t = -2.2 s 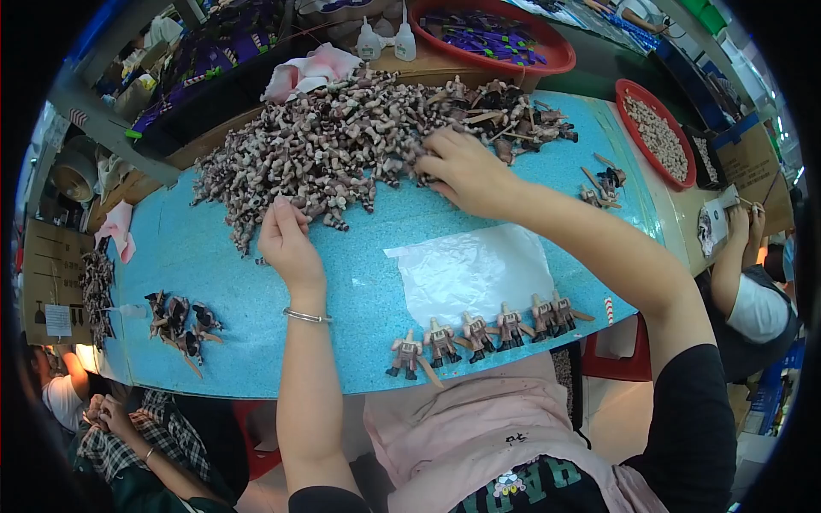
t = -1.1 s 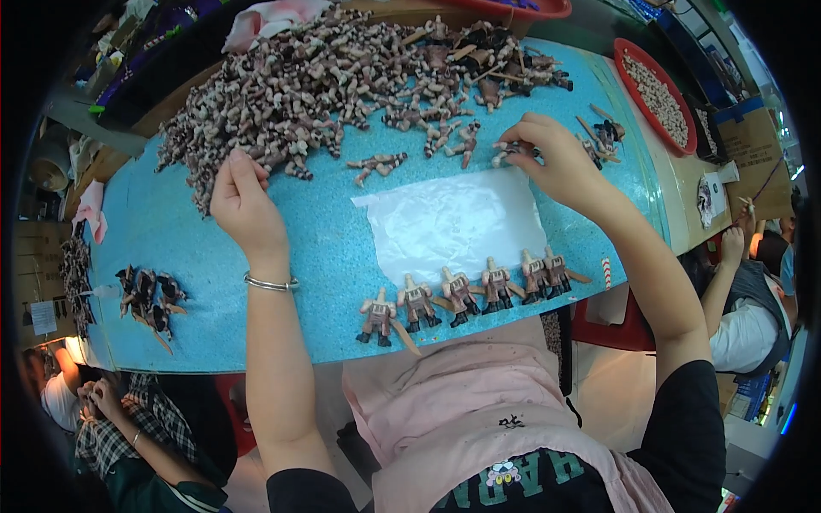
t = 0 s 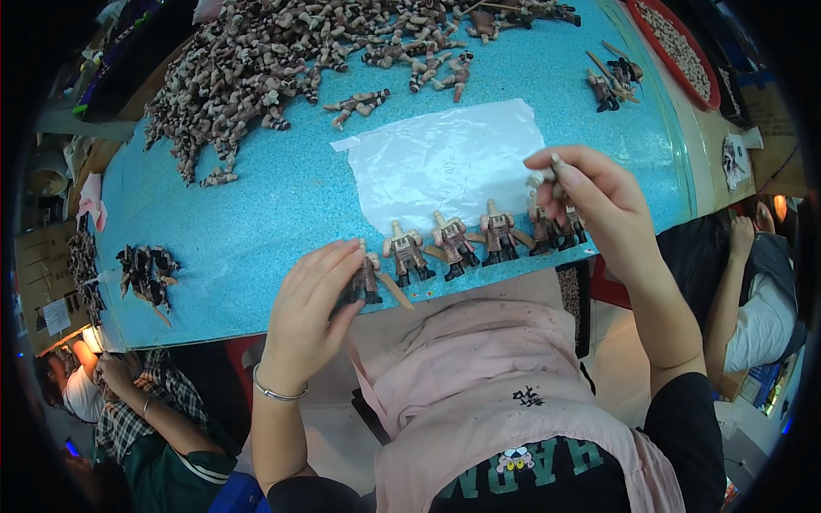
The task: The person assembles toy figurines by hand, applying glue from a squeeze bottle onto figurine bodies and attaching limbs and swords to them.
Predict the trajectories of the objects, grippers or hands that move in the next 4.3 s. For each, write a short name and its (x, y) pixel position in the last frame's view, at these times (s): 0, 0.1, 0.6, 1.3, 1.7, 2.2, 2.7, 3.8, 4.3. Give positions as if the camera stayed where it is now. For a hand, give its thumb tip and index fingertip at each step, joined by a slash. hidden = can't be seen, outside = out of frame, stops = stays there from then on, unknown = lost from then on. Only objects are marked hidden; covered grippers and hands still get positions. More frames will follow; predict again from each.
headless figurine body with sword: (366, 274) (351, 283) (444, 315) (445, 310) (449, 308) (443, 342) (503, 380) (490, 364) (406, 342)
small striped figurine limb piece: (549, 182) (553, 216) (463, 327) (453, 329) (456, 330) (427, 328) (488, 369) (485, 378) (406, 364)
left hand: (351, 306)/(365, 257) (347, 317)/(346, 268) (446, 353)/(434, 293) (437, 343)/(431, 300) (435, 328)/(439, 312) (407, 346)/(403, 326) (487, 377)/(488, 355) (497, 401)/(490, 354) (424, 386)/(405, 337)
right hand: (566, 168)/(530, 167) (576, 204)/(535, 201) (479, 334)/(463, 314) (465, 339)/(456, 317) (465, 340)/(455, 321) (465, 337)/(458, 341) (508, 367)/(508, 380) (494, 382)/(489, 349) (492, 363)/(479, 324)

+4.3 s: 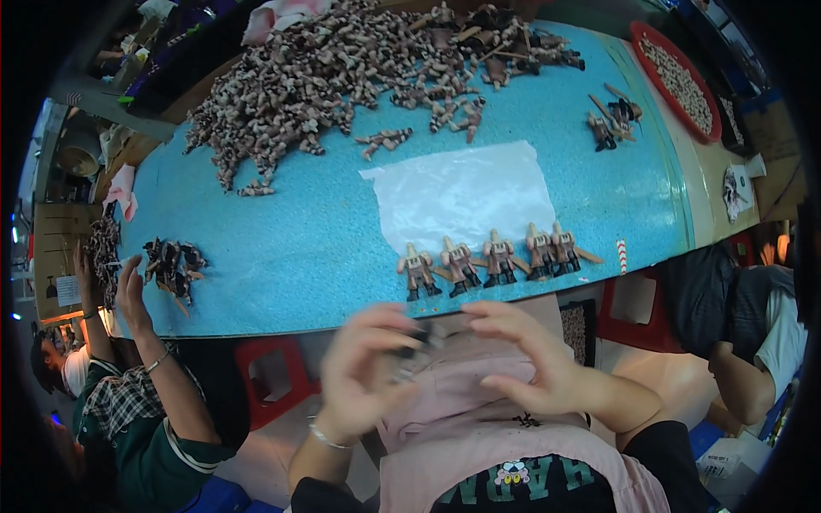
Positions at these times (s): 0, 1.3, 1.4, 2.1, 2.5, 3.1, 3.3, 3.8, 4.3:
headless figurine body with sword: (410, 344) (206, 249) stops
headless figurine body with sword: (417, 272) (397, 282) (398, 281) (398, 281) (396, 281) (450, 329) stops
small striped figurine limb piece: (468, 118) (505, 145) (502, 152) (479, 185) (474, 185) (478, 339) (463, 349) (457, 345) (456, 343)
left hand: (424, 387)/(410, 343) (392, 311)/(393, 266) (392, 311)/(391, 266) (394, 310)/(391, 265) (392, 312)/(389, 266) (447, 361)/(440, 302) (452, 364)/(448, 303) (454, 364)/(448, 306) (443, 345)/(447, 320)
right hand: (488, 372)/(477, 334) (504, 146)/(497, 128) (503, 156)/(495, 135) (478, 191)/(473, 178) (471, 192)/(469, 181) (495, 349)/(479, 329) (477, 362)/(466, 339) (473, 360)/(459, 336) (470, 357)/(461, 337)

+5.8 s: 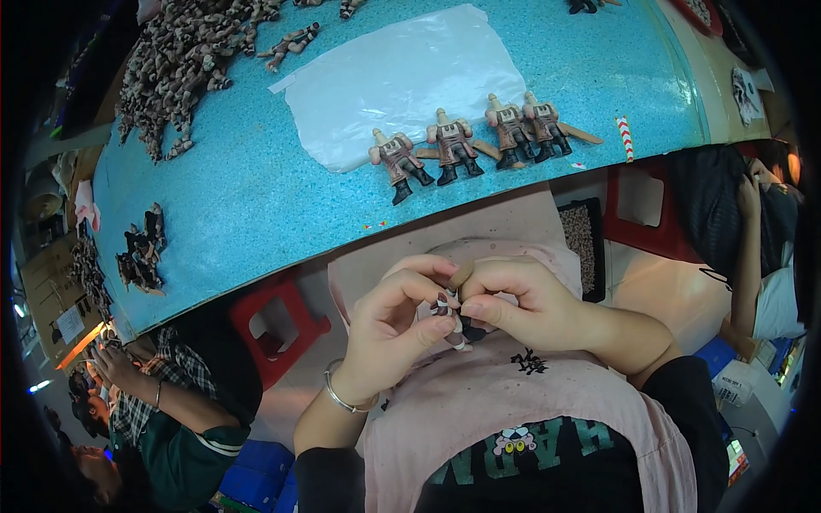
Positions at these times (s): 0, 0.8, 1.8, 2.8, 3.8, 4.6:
headless figurine body with sword: (459, 318) (442, 292) (169, 225) (151, 224) stops
headless figurine body with sword: (398, 162) (398, 162) (398, 162) (391, 181) (393, 249) (406, 256)
small striped figurine limb piece: (448, 314) (442, 312) (166, 216) hidden hidden hidden
small striped figurine limb piece: (289, 45) (289, 45) (304, 46) (419, 76) (416, 262) (422, 238)
left hand: (451, 328)/(446, 302) (459, 338)/(450, 282) (197, 228)/(174, 218) (397, 224)/(380, 164) (406, 285)/(389, 223) (414, 258)/(403, 223)
right hand: (467, 308)/(471, 315) (458, 312)/(437, 273) (310, 42)/(290, 31) (418, 77)/(408, 68) (440, 280)/(415, 249) (445, 256)/(420, 227)

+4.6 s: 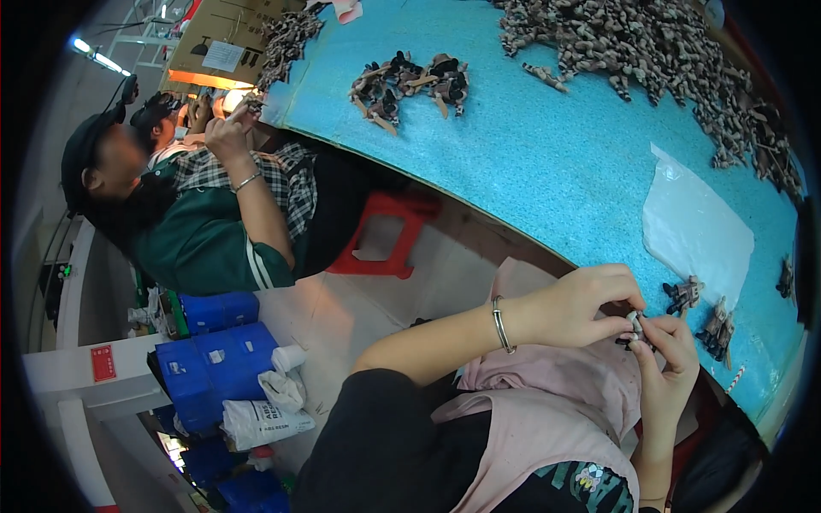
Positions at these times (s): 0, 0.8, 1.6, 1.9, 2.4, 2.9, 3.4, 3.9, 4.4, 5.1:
headless figurine body with sword: (631, 330) (625, 321) (625, 362) (622, 358) (624, 359) (612, 309) (547, 209) (391, 82) (421, 86) (421, 86)
small striped figurine limb piece: (636, 326) (632, 332) (613, 354) (617, 372) (613, 370) (611, 323) (555, 218) hidden hidden hidden
small striped figurine limb piece: (725, 157) (725, 157) (725, 157) (725, 157) (725, 157) (725, 157) (740, 176) (751, 193) (711, 234) (713, 233)
left hand: (622, 332)/(635, 306) (596, 327)/(607, 302) (607, 376)/(618, 346) (602, 391)/(628, 345) (601, 398)/(619, 358) (595, 352)/(603, 313) (556, 244)/(554, 210) (412, 104)/(397, 85) (604, 266)/(635, 229) (635, 315)/(678, 282)
right hand: (631, 347)/(642, 319) (630, 365)/(627, 354) (603, 377)/(613, 373) (600, 384)/(626, 358) (607, 377)/(626, 343) (727, 192)/(729, 173) (726, 176)/(732, 171) (742, 193)/(749, 173) (702, 234)/(704, 221) (702, 233)/(704, 223)

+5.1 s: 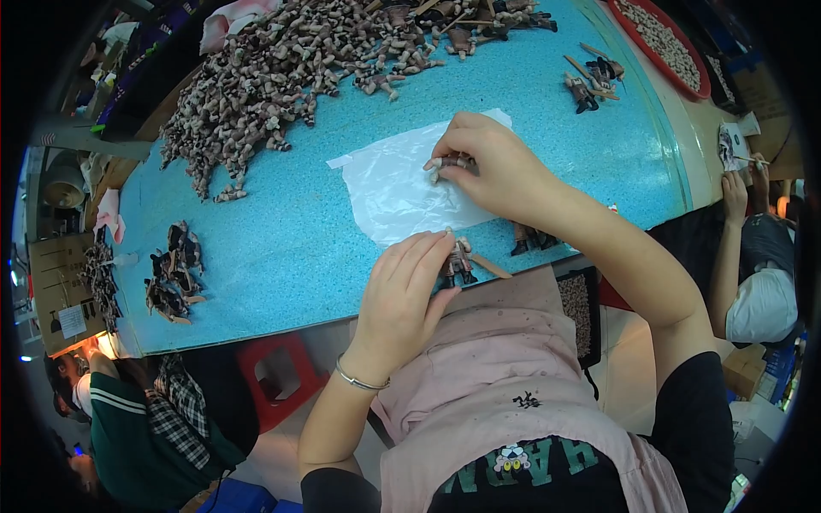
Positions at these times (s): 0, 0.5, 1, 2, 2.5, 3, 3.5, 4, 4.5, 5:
headless figurine body with sword: (458, 260) (442, 304) (441, 297) (438, 298) (451, 346) (471, 362) (455, 346) (453, 340) (380, 319) (354, 312)
small striped figurine limb piece: (449, 164) (472, 220) (448, 316) (452, 297) (438, 332) (460, 363) (459, 358) (451, 357) (394, 323) (369, 316)
small striped figurine limb piece: (378, 83) (378, 83) (378, 83) (378, 83) (378, 83) (378, 83) (378, 83) (378, 83) (378, 83) (367, 110)
left hand: (450, 293)/(452, 239) (448, 331)/(420, 270) (456, 336)/(425, 270) (424, 311)/(418, 294) (429, 349)/(414, 317) (466, 370)/(465, 352) (462, 379)/(454, 322) (469, 373)/(458, 327) (405, 352)/(391, 315) (378, 342)/(365, 309)
right hand: (447, 171)/(443, 161) (482, 224)/(468, 217) (464, 325)/(449, 303) (469, 302)/(470, 260) (470, 336)/(473, 353) (477, 355)/(488, 361) (468, 362)/(463, 325) (464, 355)/(445, 323) (435, 147)/(415, 131) (386, 111)/(366, 106)

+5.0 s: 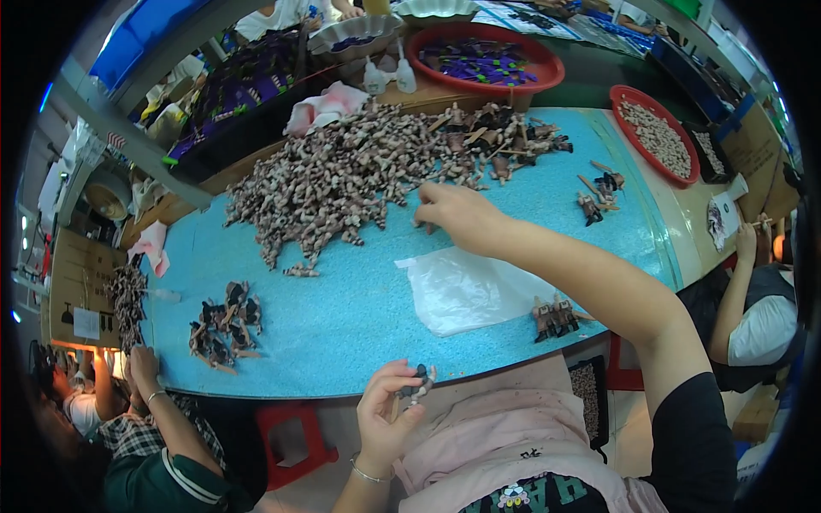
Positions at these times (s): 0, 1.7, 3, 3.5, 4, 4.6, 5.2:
headless figurine body with sword: (413, 382) (206, 322) hidden hidden hidden hidden hidden
headless figurine body with sword: (544, 319) (544, 319) (488, 365) (480, 371) (484, 373) (491, 383) (498, 396)
small striped figurine limb piece: (426, 221) (492, 268) (521, 341) (491, 378) (491, 381) (483, 378) (489, 397)
left hand: (429, 407)/(417, 382) (217, 314)/(206, 304) (489, 387)/(465, 338) (491, 397)/(472, 353) (474, 383)/(474, 367) (463, 399)/(457, 385) (495, 400)/(491, 384)
right hand: (440, 223)/(424, 216) (490, 274)/(485, 264) (527, 350)/(516, 336) (501, 387)/(486, 372) (500, 390)/(488, 376) (507, 377)/(503, 396) (497, 394)/(508, 398)

